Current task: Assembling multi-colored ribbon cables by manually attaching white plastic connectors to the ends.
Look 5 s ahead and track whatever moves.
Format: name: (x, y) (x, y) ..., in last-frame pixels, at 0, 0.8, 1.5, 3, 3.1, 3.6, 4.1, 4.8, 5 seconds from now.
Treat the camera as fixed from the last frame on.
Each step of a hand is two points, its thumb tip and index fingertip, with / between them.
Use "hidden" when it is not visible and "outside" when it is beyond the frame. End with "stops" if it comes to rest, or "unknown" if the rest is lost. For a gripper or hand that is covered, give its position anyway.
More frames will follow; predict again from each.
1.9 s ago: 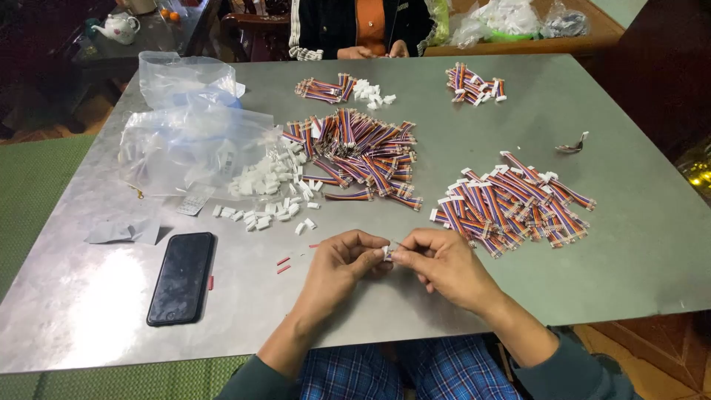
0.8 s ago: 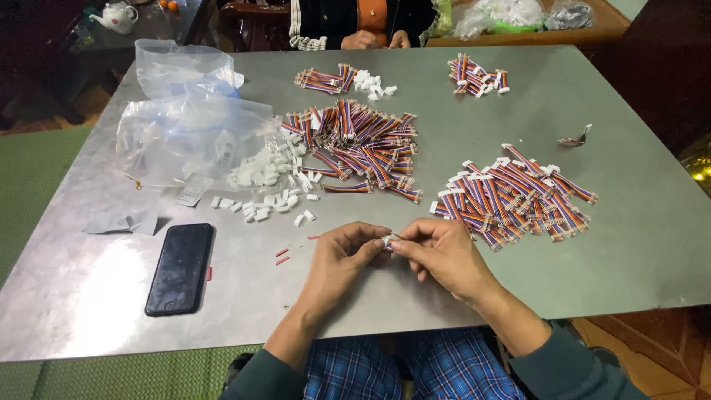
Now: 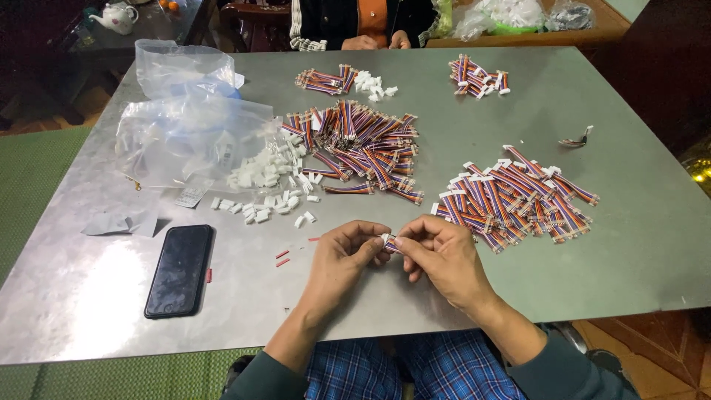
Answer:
left hand: (382, 243)/(387, 233) (388, 246)/(392, 236) (385, 244)/(389, 232) (386, 243)/(393, 235) (388, 244)/(395, 236) (383, 241)/(390, 232) (384, 233)/(390, 231) (381, 229)/(385, 248) (381, 231)/(389, 244)

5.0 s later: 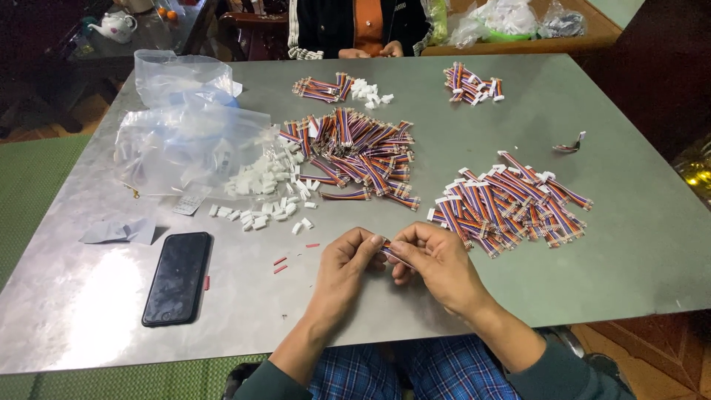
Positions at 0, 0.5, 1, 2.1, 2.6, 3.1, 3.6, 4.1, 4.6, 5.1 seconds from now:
multi-colored ribbon cable: (392, 254) (388, 253) (387, 249) hidden hidden (457, 216) stops
multi-colored ribbon cable: (373, 176) (373, 176) (373, 176) (368, 177) (374, 172) (390, 212) (397, 227) (405, 249) (394, 276) (385, 253)
left hand: (378, 237)/(386, 250) (376, 235)/(384, 252) (376, 234)/(382, 251) (377, 238)/(381, 228) (376, 236)/(374, 219) (385, 240)/(385, 248) (390, 255)/(390, 263) (396, 255)/(397, 256) (389, 251)/(380, 260) (384, 239)/(379, 249)
right hand: (391, 242)/(388, 248) (388, 250)/(385, 252) (386, 253)/(382, 260) (376, 183)/(386, 190) (376, 188)/(386, 195) (390, 236)/(388, 238) (385, 250)/(391, 254) (396, 237)/(415, 255) (376, 263)/(389, 275) (373, 255)/(379, 263)

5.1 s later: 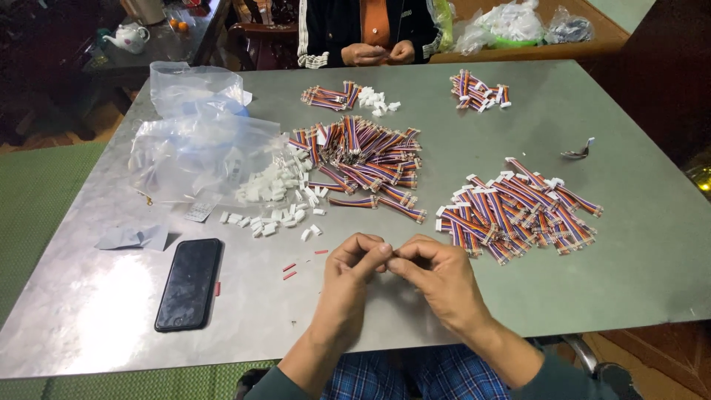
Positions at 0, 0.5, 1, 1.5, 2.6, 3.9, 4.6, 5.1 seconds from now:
multi-colored ribbon cable: (394, 260) (409, 240) (401, 245) (399, 250) (421, 265) (403, 259) (397, 258) (396, 258)
white plastic connector: (315, 230) (314, 226) (361, 229) (386, 243) (394, 252) (393, 254) (389, 252) (389, 245)
left hand: (392, 246)/(387, 256) (315, 234)/(322, 218) (359, 230)/(365, 226) (380, 239)/(387, 235) (395, 255)/(396, 243) (391, 260)/(396, 247) (384, 255)/(391, 242) (386, 242)/(391, 248)
right hand: (382, 262)/(388, 270) (402, 243)/(405, 252) (396, 249)/(399, 256) (396, 253)/(392, 260) (404, 260)/(404, 268) (401, 262)/(403, 266) (396, 258)/(393, 257) (394, 255)/(385, 262)

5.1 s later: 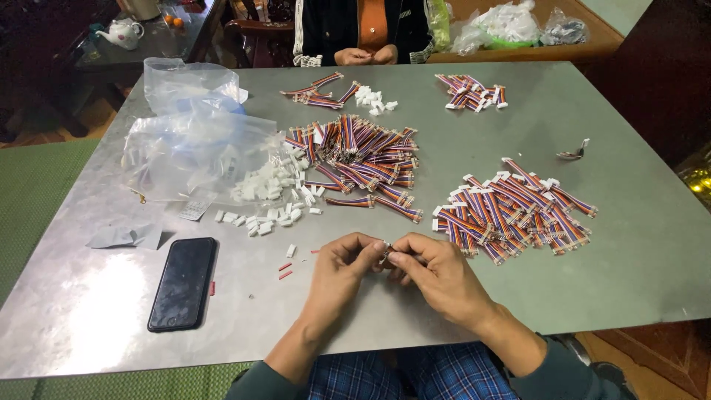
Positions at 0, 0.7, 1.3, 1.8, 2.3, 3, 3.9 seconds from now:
multi-colored ribbon cable: (393, 259) (394, 258) (408, 247) (456, 193) stops
white plastic connector: (387, 246) (389, 245) (396, 235) (449, 176) stops
multi-colored ribbon cable: (399, 208) (399, 208) (399, 208) (395, 206) (398, 221) (406, 235) (408, 249)
left hand: (383, 243)/(388, 249) (387, 244)/(386, 259) (382, 240)/(388, 250) (380, 240)/(381, 228) (398, 251)/(391, 250) (401, 258)/(398, 266) (404, 271)/(402, 278)
right hand: (391, 256)/(382, 262) (391, 251)/(390, 261) (397, 247)/(397, 249) (412, 220)/(411, 211) (395, 246)/(396, 226) (397, 242)/(398, 249) (404, 237)/(412, 244)

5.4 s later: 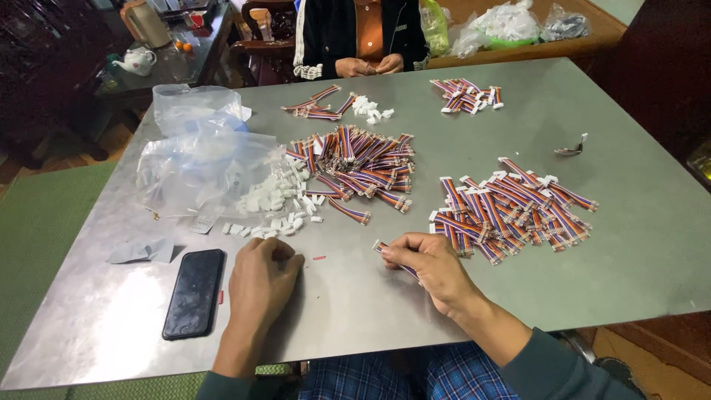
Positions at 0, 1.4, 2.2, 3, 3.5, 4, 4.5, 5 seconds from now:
multi-colored ribbon cable: (400, 260) (388, 253) (412, 267) (392, 258) (389, 257) (386, 257) stops
left hand: (300, 260)/(289, 257) (374, 247)/(381, 242) (382, 260)/(385, 247) (379, 260)/(383, 247) (379, 259)/(381, 248) (376, 247)/(383, 252) (374, 244)/(381, 258) (372, 245)/(376, 258)
right hand: (382, 252)/(383, 255) (386, 253)/(383, 261) (394, 264)/(393, 269) (389, 258)/(390, 263) (385, 262)/(385, 267) (379, 256)/(373, 266) (382, 255)/(379, 263) (379, 261)/(380, 269)

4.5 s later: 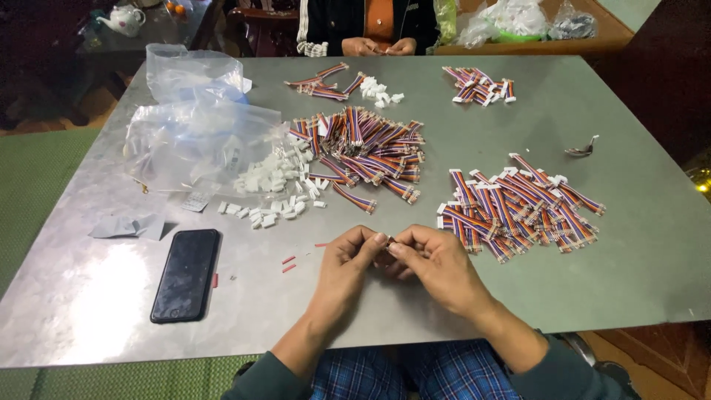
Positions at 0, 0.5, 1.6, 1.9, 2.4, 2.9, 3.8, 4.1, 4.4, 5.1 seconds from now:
multi-colored ribbon cable: (393, 247) (389, 251) (466, 218) stops
multi-colored ribbon cable: (353, 199) (353, 199) (366, 217) (385, 210) (396, 219) (399, 226) (395, 268) (396, 270) (394, 267) (395, 252)
left hand: (382, 234)/(388, 248) (380, 235)/(382, 249) (357, 219)/(354, 214) (394, 238)/(384, 235) (394, 248)/(399, 250) (396, 251)/(393, 264) (392, 243)/(387, 243) (389, 239)/(388, 246) (388, 237)/(392, 243) (388, 240)/(378, 247)
right hand: (391, 246)/(386, 254) (387, 252)/(387, 260) (381, 219)/(364, 214) (394, 235)/(392, 218) (389, 243)/(390, 242) (388, 245)/(388, 252) (374, 257)/(385, 264) (380, 258)/(388, 262) stops

